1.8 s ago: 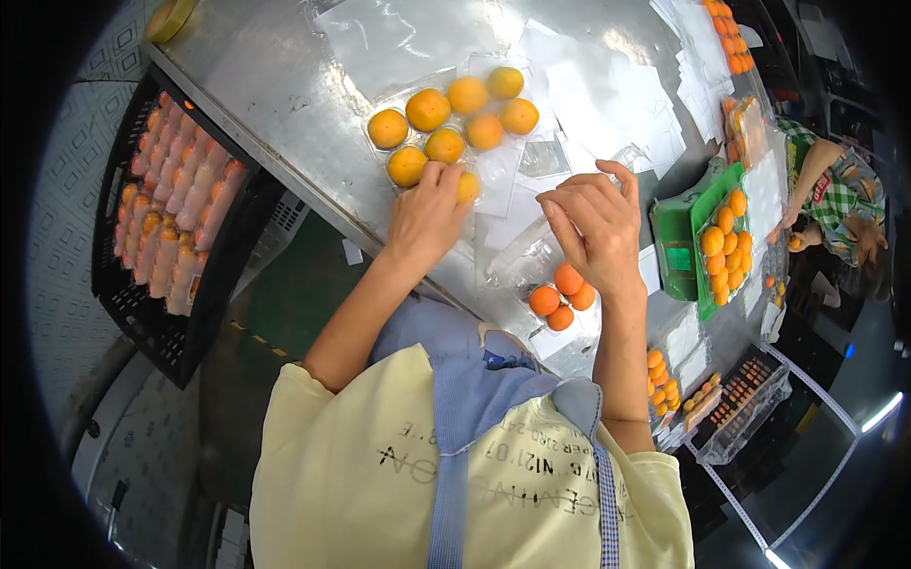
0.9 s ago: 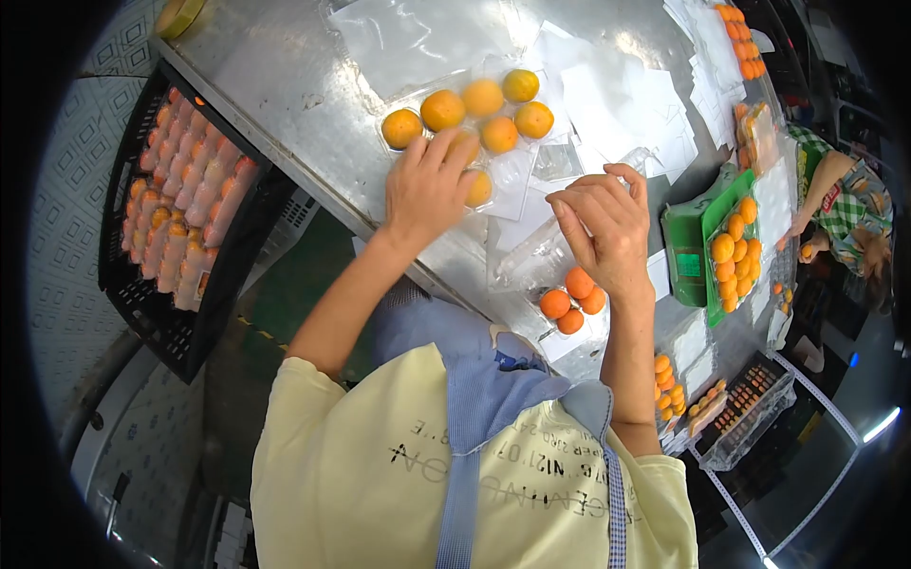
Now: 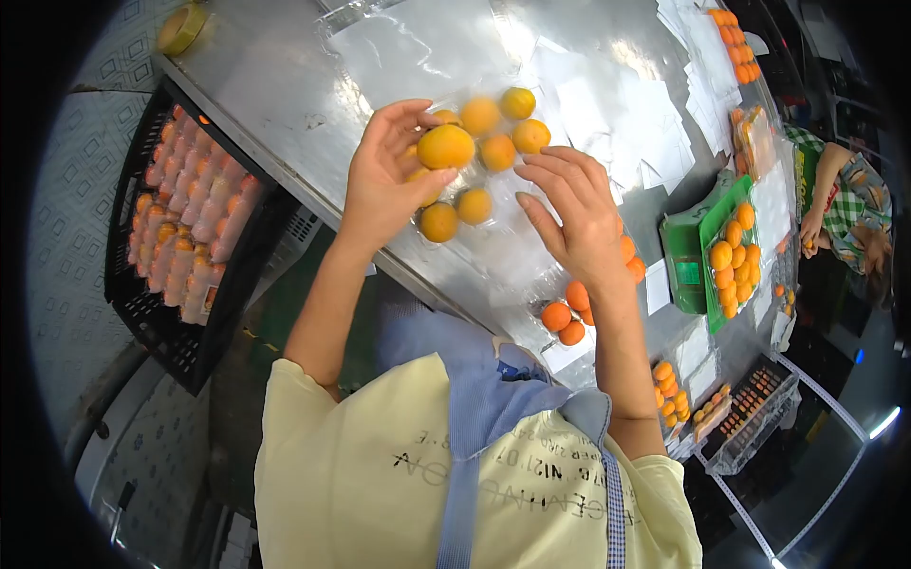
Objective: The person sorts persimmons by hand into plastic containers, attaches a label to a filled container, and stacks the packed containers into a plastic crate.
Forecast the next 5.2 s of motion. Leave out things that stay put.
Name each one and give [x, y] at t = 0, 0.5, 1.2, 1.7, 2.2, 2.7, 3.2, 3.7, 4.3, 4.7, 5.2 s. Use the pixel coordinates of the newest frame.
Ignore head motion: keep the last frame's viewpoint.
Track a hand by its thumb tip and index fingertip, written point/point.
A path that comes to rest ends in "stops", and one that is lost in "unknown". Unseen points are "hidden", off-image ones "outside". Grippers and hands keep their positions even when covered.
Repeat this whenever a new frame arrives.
yellow-orange persimmon: [446, 147] [565, 260] [754, 239] [746, 237] [749, 240] [749, 240] [749, 240] hidden hidden hidden hidden
clear plastic container of persimmons: [735, 262] [735, 262] [735, 262] [735, 262] [735, 262] [735, 262] [712, 238] [725, 254] [694, 337] [624, 344] [624, 344]
left hand: [458, 172]/[435, 108] [571, 285]/[557, 218] [567, 306]/[565, 287] [572, 307]/[570, 287] [566, 336]/[565, 320] [576, 351]/[579, 339] [658, 290]/[652, 287] [747, 235]/[728, 208] [703, 351]/[709, 310] [619, 350]/[627, 320] [609, 367]/[591, 361]
right hand: [528, 191]/[529, 169] [563, 295]/[596, 253] [748, 247]/[760, 231] [745, 246]/[752, 227] [762, 272]/[772, 262] [739, 334]/[742, 326] [795, 266]/[775, 254] [752, 299]/[747, 292] [711, 380]/[712, 362] [647, 383]/[648, 373] [631, 392]/[652, 383]

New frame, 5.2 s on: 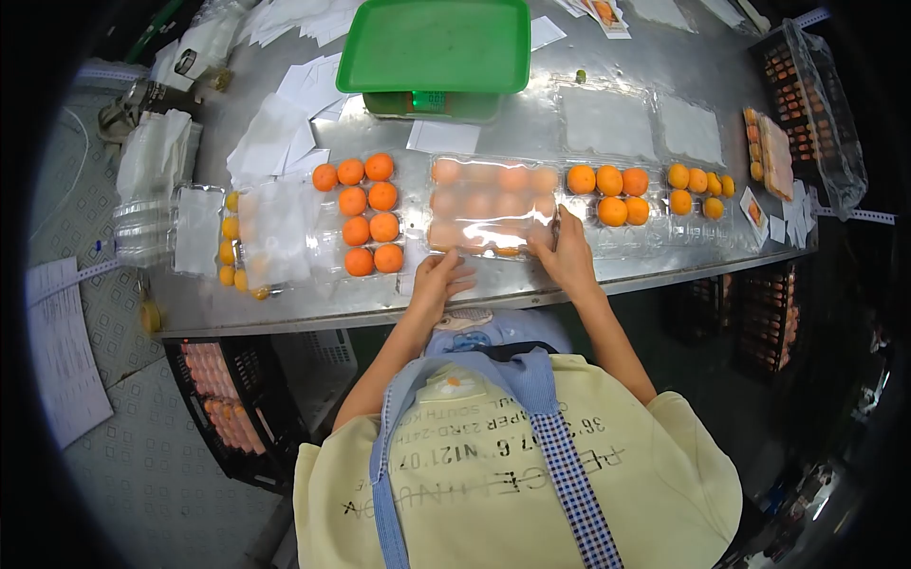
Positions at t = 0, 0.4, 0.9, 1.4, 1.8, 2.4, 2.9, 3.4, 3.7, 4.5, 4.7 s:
clear plastic container of persimmons: [492, 208] [491, 207] [483, 207] [487, 203] [492, 204] [500, 232] [488, 246] [486, 236] [479, 237] [505, 235] [516, 231]
printed fruit label: [753, 213] [753, 213] [753, 213] [753, 213] [753, 213] [753, 213] [753, 213] [753, 213] [753, 213] [755, 214] [792, 224]
left hand: [453, 248]/[459, 258] [458, 246]/[461, 249] [458, 252]/[462, 254] [465, 253]/[468, 253] [469, 256]/[474, 259] [444, 255]/[443, 265] [430, 264]/[428, 269] [437, 266]/[432, 272] [438, 266]/[428, 255] [521, 231]/[510, 219] [536, 229]/[525, 215]
right hand: [535, 241]/[564, 205] [553, 276]/[559, 253] [564, 247]/[563, 235] [528, 246]/[524, 248] [535, 247]/[535, 251] [571, 248]/[564, 256] [561, 260]/[561, 264] [563, 244]/[566, 238] [705, 248]/[704, 249] [767, 232]/[765, 240] [792, 234]/[790, 235]

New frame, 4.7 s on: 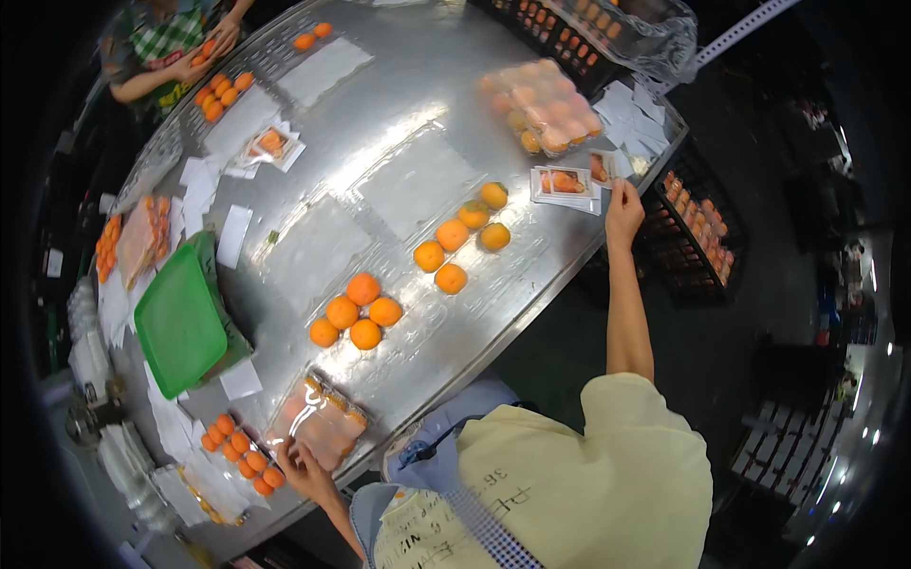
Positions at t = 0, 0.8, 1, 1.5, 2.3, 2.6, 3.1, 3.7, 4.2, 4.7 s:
printed fruit label: [609, 168] [353, 447] [364, 470] [348, 472] [294, 451] [294, 422] [311, 447] [307, 440] stops
white label backing paper: hidden hidden hidden hidden [277, 427] [257, 388] stops
left hand: [301, 445]/[290, 438] [364, 448]/[357, 436] [333, 464]/[352, 457] [321, 467]/[335, 456] [249, 458]/[256, 447] [241, 418]/[230, 422] [302, 463]/[309, 464] [289, 455]/[296, 460] [292, 455]/[295, 461] [294, 454]/[289, 458]
right hand: [618, 181]/[618, 179] [352, 447]/[338, 447] [348, 459]/[338, 463] [334, 469]/[328, 474] [303, 453]/[296, 455] [297, 422]/[289, 409] [314, 437]/[312, 429] [308, 426]/[312, 419] [308, 423]/[312, 415] [309, 422]/[308, 411]

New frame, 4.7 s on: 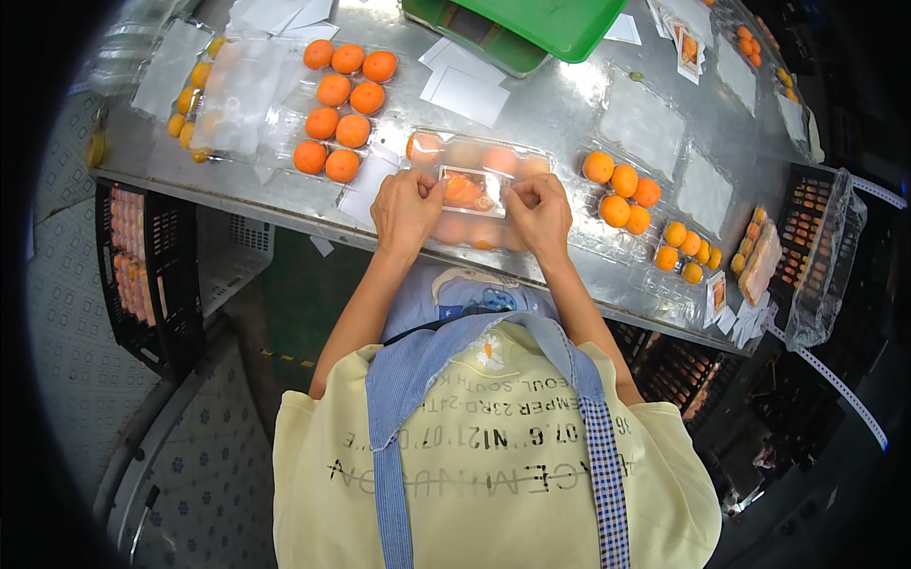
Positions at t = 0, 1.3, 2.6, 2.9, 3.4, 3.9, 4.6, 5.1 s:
clear plastic container of persimmons: [475, 191] [487, 230] [154, 364] [147, 375] [133, 374] [141, 337] [158, 313] [153, 322]
printed fruit label: [473, 191] [496, 224] [151, 364] [144, 375] [132, 374] hidden hidden hidden
clear plastic container of persimmons: hidden hidden hidden [142, 325] [163, 316] [149, 311] [145, 312] [144, 317]
left hand: [443, 188]/[423, 181] [410, 216]/[403, 208] [157, 380]/[159, 377] [150, 388]/[152, 388] [137, 388]/[137, 389] [143, 353]/[138, 347] [161, 323]/[150, 312] [160, 323]/[144, 313]
right hand: [511, 192]/[523, 184] [522, 206]/[521, 198] [149, 307]/[153, 301] [135, 303]/[137, 299] [163, 305]/[158, 300] [150, 303]/[146, 297] [146, 307]/[141, 295] [144, 315]/[133, 306]

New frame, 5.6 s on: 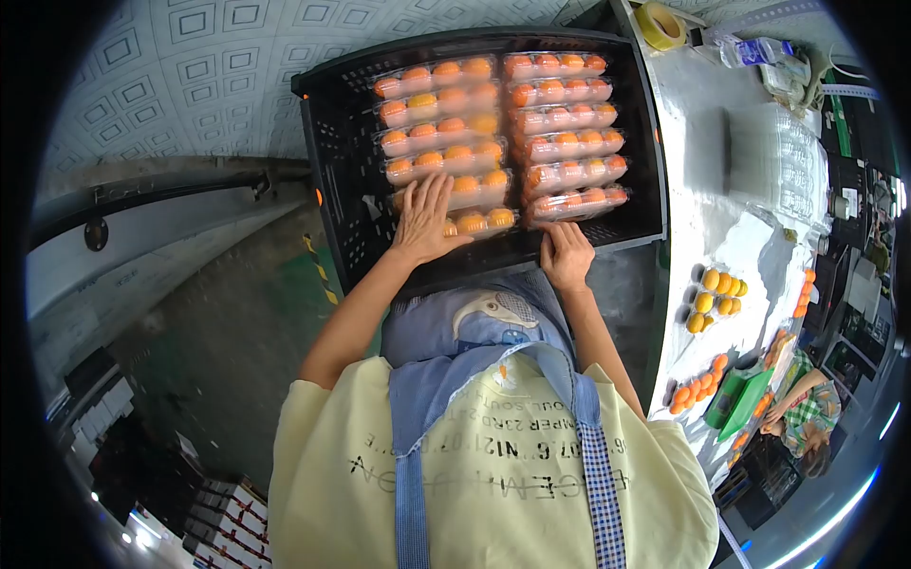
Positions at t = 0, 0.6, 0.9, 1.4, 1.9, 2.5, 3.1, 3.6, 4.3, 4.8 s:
left hand: [467, 234]/[450, 178] [467, 232]/[449, 176] [466, 226]/[449, 176] [444, 165]/[426, 121] [448, 116]/[429, 87] [430, 104]/[432, 75] [327, 231]/[293, 232] [342, 237]/[327, 242] [342, 237]/[320, 239] [358, 235]/[333, 236]
right hand: [549, 234]/[545, 226] [549, 236]/[545, 232] [550, 238]/[546, 236] [549, 239]/[545, 237] [550, 239]/[547, 237] [549, 241]/[547, 237] [556, 208]/[570, 158] [566, 139]/[574, 98] [561, 84]/[567, 54] [622, 252]/[629, 239]

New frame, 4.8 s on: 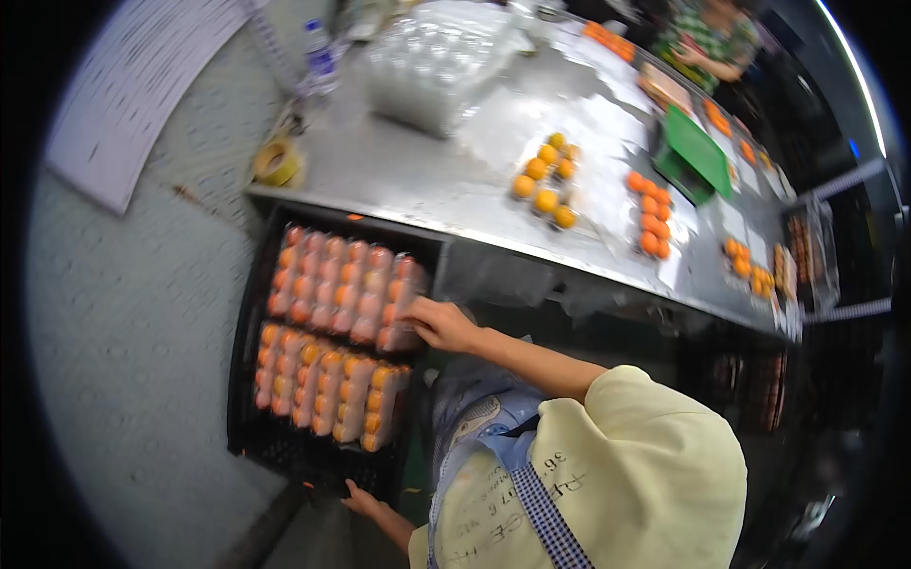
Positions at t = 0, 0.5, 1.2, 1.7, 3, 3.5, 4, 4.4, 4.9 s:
left hand: [344, 477]/[341, 488] [396, 380]/[374, 375] [704, 278]/[699, 268] [726, 267]/[720, 258] [749, 262]/[746, 253] [780, 280]/[776, 291] [778, 280]/[779, 292] [771, 276]/[771, 289] [769, 277]/[768, 290]
right hand: [414, 323]/[401, 316] [598, 363]/[592, 359] [720, 338]/[718, 332] [759, 310]/[758, 305] [769, 297]/[771, 284] [785, 296]/[785, 282] [777, 284]/[773, 288] [779, 295]/[779, 282] [775, 293]/[776, 284]

